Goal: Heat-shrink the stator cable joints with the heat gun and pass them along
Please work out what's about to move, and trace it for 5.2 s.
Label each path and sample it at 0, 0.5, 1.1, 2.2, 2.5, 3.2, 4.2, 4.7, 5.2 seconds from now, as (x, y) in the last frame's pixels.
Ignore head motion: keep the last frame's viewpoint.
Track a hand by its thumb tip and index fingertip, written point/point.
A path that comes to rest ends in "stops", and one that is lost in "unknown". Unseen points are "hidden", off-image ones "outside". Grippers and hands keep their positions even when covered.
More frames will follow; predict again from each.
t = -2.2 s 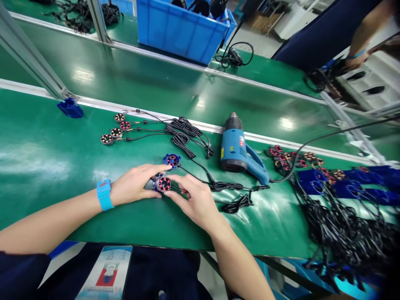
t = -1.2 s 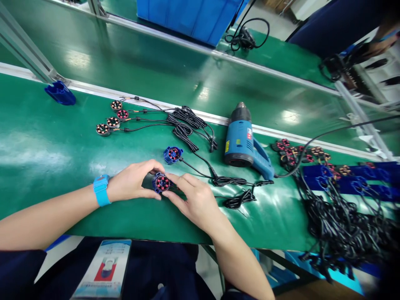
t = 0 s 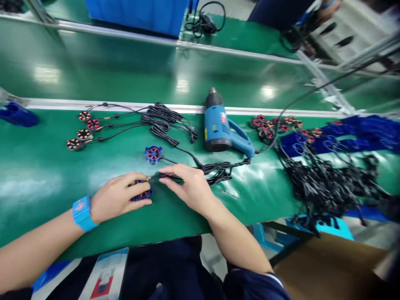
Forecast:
blue plastic housing: (141, 191) (135, 184) (135, 182) (131, 182) (133, 182) (126, 181) (146, 170) (163, 172) (264, 156)
red stator with black cable: (142, 190) (136, 182) (135, 181) (133, 180) (134, 180) (130, 181) (147, 170) (164, 172) (268, 154)
stator in blue housing with cable: (153, 154) (153, 154) (153, 154) (153, 154) (153, 154) (153, 154) (156, 156) (168, 157) (265, 134)
left hand: (148, 199)/(148, 188) (149, 190)/(133, 179) (144, 182)/(132, 180) (134, 193)/(140, 182) (136, 197)/(145, 182) (134, 189)/(123, 166) (147, 184)/(149, 164) (160, 176)/(153, 172) (262, 161)/(248, 149)
right hand: (162, 180)/(157, 173) (146, 187)/(142, 184) (144, 190)/(140, 189) (139, 188)/(140, 178) (140, 187)/(143, 179) (138, 187)/(133, 176) (218, 195)/(223, 189) (220, 199)/(228, 191) (357, 220)/(357, 219)

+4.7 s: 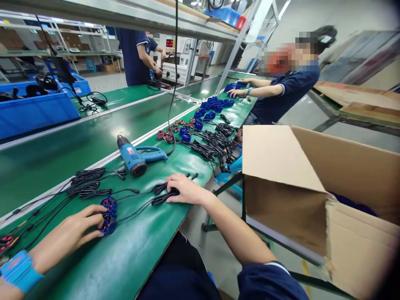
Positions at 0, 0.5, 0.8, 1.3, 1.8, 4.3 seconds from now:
blue plastic housing: (107, 223) (150, 164) (175, 136) (183, 138) (181, 137) hidden
red stator with black cable: (107, 223) (150, 162) (177, 134) (184, 136) (183, 134) hidden
stator in blue housing with cable: (108, 207) (149, 150) (176, 131) (186, 133) (186, 132) hidden
left hand: (103, 229)/(100, 230) (148, 167)/(141, 166) (172, 139)/(172, 134) (183, 136)/(180, 134) (181, 137)/(177, 133) unknown
right hand: (167, 203)/(168, 194) (208, 161)/(212, 159) (217, 141)/(223, 140) (217, 144)/(220, 143) (219, 139)/(220, 139) (197, 139)/(201, 124)

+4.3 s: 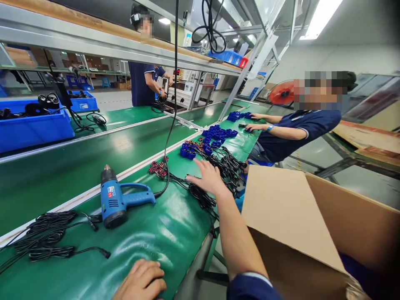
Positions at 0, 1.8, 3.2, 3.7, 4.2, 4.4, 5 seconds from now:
copper-wound stator with black cable: hidden outside hidden hidden outside outside (59, 264)
red stator with black cable: hidden outside hidden hidden outside outside (68, 276)
copper-wound stator with black cable: hidden outside hidden hidden hidden outside (76, 295)
right hand: (192, 177)/(197, 161) (167, 153)/(171, 147) (58, 251)/(63, 238) (55, 254)/(57, 234) (106, 247)/(90, 248) (146, 242)/(132, 240) (150, 228)/(148, 219)

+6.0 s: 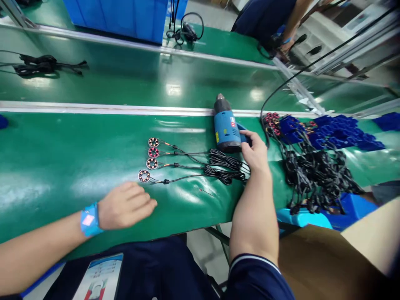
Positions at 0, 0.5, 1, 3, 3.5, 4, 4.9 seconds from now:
red stator with black cable: hidden hidden hidden (28, 55) (48, 61) (107, 155) (142, 192)
copper-wound stator with black cable: hidden hidden hidden (27, 59) (41, 60) (100, 159) (143, 211)
left hand: (153, 205)/(155, 206) (151, 183)/(155, 185) (155, 210)/(152, 206) unknown
right hand: (243, 143)/(240, 132) (233, 144)/(239, 132) (235, 144)/(240, 135) (101, 83)/(106, 74) (117, 83)/(121, 76) (226, 194)/(232, 192) (190, 214)/(191, 207)

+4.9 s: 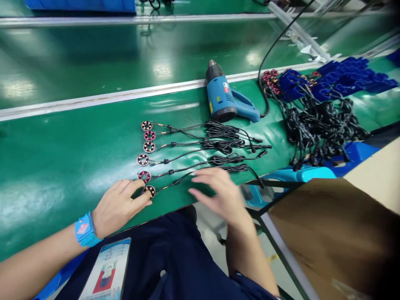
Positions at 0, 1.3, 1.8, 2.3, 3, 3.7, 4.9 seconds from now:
left hand: (146, 201)/(148, 194) (143, 199)/(144, 195) (145, 203)/(142, 193) (148, 205)/(146, 187) (153, 204)/(148, 186) (140, 173)/(143, 165) (148, 155)/(146, 152)
right hand: (195, 188)/(194, 181) (157, 195)/(159, 192) (169, 185)/(169, 178) (171, 174)/(158, 172) (172, 176)/(155, 173) (167, 170)/(156, 156) (169, 151)/(156, 140)

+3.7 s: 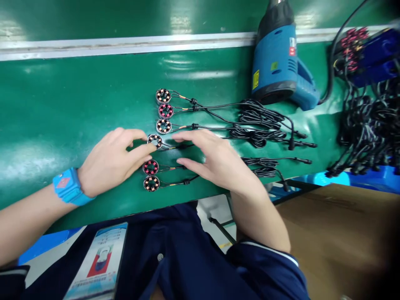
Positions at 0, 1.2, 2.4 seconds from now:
copper-wound stator with black cable: (164, 127) (163, 129) (160, 137)
copper-wound stator with black cable: (154, 142) (153, 152) (153, 152)
left hand: (148, 158)/(152, 148) (159, 136)/(157, 132) (162, 124)/(159, 120)
right hand: (183, 159)/(172, 141) (187, 134)/(173, 118) unknown

